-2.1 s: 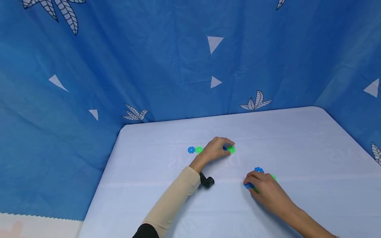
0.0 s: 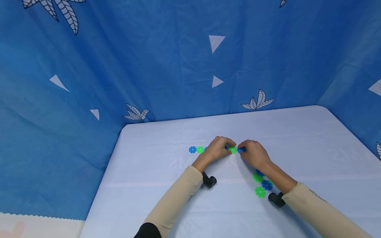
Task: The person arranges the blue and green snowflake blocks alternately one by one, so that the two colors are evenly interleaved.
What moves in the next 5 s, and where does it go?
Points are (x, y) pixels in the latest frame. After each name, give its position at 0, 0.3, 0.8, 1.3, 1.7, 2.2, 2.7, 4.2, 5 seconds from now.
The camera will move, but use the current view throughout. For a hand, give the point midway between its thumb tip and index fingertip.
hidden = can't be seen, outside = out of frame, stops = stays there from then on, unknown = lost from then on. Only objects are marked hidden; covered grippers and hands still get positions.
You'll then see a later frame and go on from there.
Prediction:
green snowflake block: (275, 179) (275, 179) (275, 179) (275, 179) (275, 179) (275, 179) (276, 181) (257, 156) (251, 150)
right hand: (241, 151) (241, 150) (242, 151) (250, 159) (264, 171) (275, 182) (276, 184) (258, 157) (252, 151)

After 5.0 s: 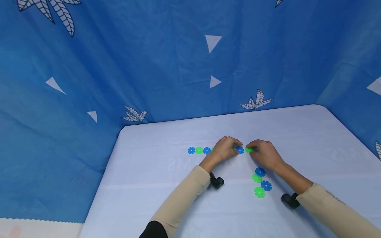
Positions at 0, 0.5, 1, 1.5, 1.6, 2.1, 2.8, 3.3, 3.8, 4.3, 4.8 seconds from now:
blue snowflake block: (260, 172) (260, 172) (260, 172) (260, 172) (260, 172) (260, 172) (264, 172) (264, 161) (260, 151) stops
left hand: (242, 150) (242, 150) (242, 150) (242, 150) (242, 150) (248, 149) (252, 151) stops
right hand: (250, 151) (250, 151) (252, 150) (257, 164) (258, 167) (260, 175) (263, 175) (263, 162) (259, 152) stops

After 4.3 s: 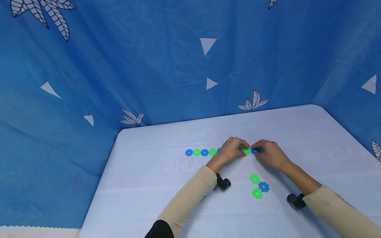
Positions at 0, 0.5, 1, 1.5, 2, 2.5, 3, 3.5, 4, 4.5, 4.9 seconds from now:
green snowflake block: (255, 179) (255, 179) (255, 179) (255, 179) (255, 179) (255, 179) (255, 180) (266, 168) (267, 152) (265, 150) (265, 151)
left hand: (249, 152) (249, 152) (249, 152) (249, 152) (249, 152) (249, 152) (253, 150) (257, 151) stops
right hand: (255, 152) (254, 152) (254, 152) (257, 162) (254, 181) (255, 183) (254, 183) (266, 172) (268, 154) (266, 152) (265, 152)

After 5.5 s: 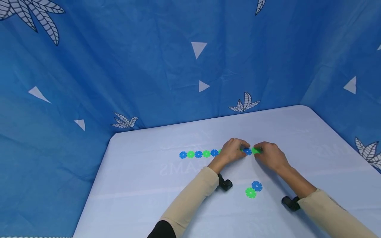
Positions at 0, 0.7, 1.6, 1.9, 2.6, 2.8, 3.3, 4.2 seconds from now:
blue snowflake block: (257, 186) (257, 186) (261, 188) (262, 189) (268, 157) (267, 151) (265, 149) (264, 149)
left hand: (250, 151) (250, 152) (258, 151) stops
right hand: (257, 152) (256, 182) (258, 193) (260, 193) (267, 158) (266, 153) stops

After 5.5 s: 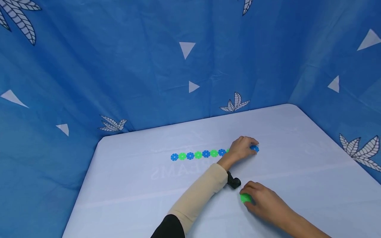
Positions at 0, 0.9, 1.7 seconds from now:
green snowflake block: (245, 198) (266, 160) (264, 147)
right hand: (243, 203) (265, 162) (265, 149)

